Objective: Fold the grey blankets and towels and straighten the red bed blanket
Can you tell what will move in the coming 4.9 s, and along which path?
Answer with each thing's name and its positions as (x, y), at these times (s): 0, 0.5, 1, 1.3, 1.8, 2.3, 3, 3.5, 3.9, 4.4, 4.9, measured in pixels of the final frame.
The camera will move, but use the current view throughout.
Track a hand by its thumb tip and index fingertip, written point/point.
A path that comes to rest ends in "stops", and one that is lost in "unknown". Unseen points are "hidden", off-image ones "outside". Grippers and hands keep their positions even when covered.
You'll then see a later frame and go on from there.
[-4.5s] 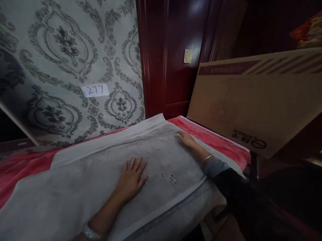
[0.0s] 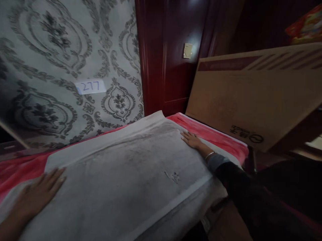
grey embroidered towel: (126, 177) (126, 177) (145, 158) (146, 167) (131, 176) (128, 175) (128, 167) stops
right hand: (181, 137)/(180, 132) (189, 159)/(190, 149) (206, 155)/(203, 149) (213, 156)/(211, 155) (214, 160)/(215, 163) (216, 161)/(219, 166) (193, 163)/(192, 151) (193, 156)/(193, 147) (184, 164)/(184, 151) stops

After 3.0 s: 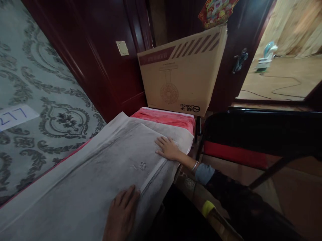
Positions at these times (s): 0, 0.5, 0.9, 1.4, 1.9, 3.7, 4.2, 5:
grey embroidered towel: (103, 181) (103, 181) (103, 181) (103, 181) (103, 181) (117, 188) stops
left hand: (128, 205)/(139, 194) (121, 196)/(130, 192) (144, 147)/(145, 141) (146, 131)/(146, 128) (146, 129)/(142, 125) outside unknown

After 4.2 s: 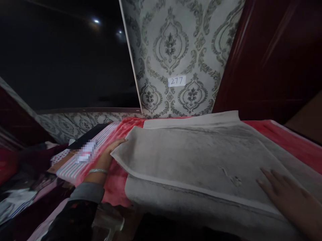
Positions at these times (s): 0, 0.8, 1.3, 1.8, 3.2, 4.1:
grey embroidered towel: (197, 160) (204, 162) (203, 164) (203, 161) (206, 162) (207, 157)

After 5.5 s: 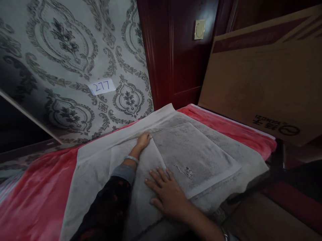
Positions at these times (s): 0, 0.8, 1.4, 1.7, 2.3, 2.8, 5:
grey embroidered towel: (162, 164) (163, 162) (162, 166) (163, 163) (161, 164) (163, 172) (154, 166)
left hand: (153, 136)/(151, 138) (149, 136)/(150, 133) (158, 155)/(155, 145) (158, 155)/(156, 146) (158, 156)/(158, 149) (152, 153)/(152, 152) (129, 142)/(126, 141)
right hand: (148, 203)/(144, 181) (161, 210)/(155, 188) (231, 161)/(234, 149) (227, 157)/(226, 150) (233, 156)/(233, 154) (210, 143)/(207, 146) (147, 215)/(133, 207)

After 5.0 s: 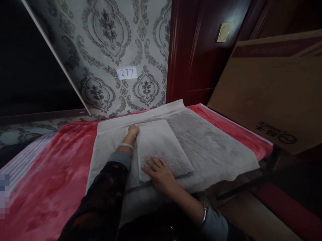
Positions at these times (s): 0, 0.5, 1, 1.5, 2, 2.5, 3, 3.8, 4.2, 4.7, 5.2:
grey embroidered towel: (158, 149) (157, 149) (156, 150) (157, 154) (157, 154) (157, 154) (155, 154) (156, 154) (154, 152) stops
left hand: (140, 124)/(137, 124) (141, 126)/(139, 127) (140, 125)/(138, 123) (156, 147)/(153, 136) (156, 147)/(150, 136) (154, 146)/(148, 137) (153, 147)/(146, 139) (154, 147)/(147, 137) (153, 146)/(146, 137) (154, 136)/(150, 128) (155, 136)/(150, 128)
right hand: (152, 176)/(141, 169) (152, 175)/(140, 169) (150, 179)/(143, 170) (158, 145)/(156, 136) (150, 135)/(148, 130) (147, 130)/(144, 125) (138, 129)/(137, 128) (140, 128)/(139, 129) (150, 130)/(147, 124) (155, 135)/(154, 129) (162, 128)/(161, 124)

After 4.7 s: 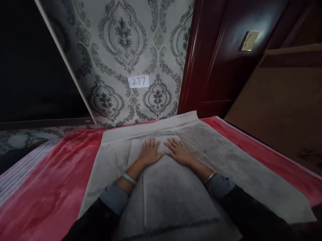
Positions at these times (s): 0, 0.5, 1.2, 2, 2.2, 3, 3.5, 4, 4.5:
left hand: (164, 152)/(159, 141) (165, 152)/(160, 141) (165, 167)/(167, 154) (165, 195)/(168, 173) (164, 199)/(167, 177) (154, 217)/(157, 195) (152, 230)/(159, 207) (158, 231)/(159, 208) (153, 230)/(159, 207)
right hand: (166, 152)/(164, 143) (174, 143)/(172, 137) (153, 221)/(144, 199) (193, 211)/(185, 189) (196, 215)/(188, 194) (207, 208)/(196, 192) (146, 162)/(144, 151) (144, 146)/(143, 139) (143, 163)/(141, 151)

